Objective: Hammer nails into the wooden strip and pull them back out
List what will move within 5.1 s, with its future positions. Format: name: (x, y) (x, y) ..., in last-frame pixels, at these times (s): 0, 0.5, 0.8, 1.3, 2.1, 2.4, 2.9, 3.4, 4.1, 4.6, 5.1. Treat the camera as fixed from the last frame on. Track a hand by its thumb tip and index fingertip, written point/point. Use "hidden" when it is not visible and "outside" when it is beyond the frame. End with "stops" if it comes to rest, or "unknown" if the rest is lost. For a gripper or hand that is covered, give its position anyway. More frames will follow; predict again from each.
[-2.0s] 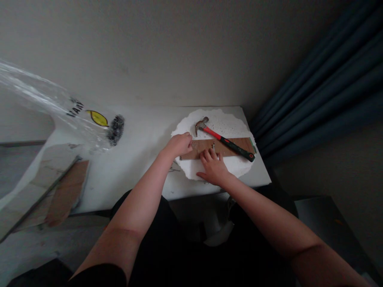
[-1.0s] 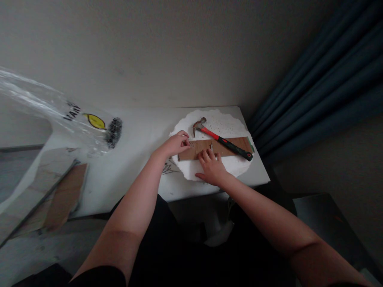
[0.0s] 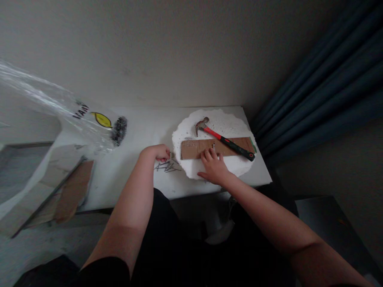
left hand: (169, 160)/(168, 160) (182, 140)/(183, 139) (188, 147)/(188, 146) stops

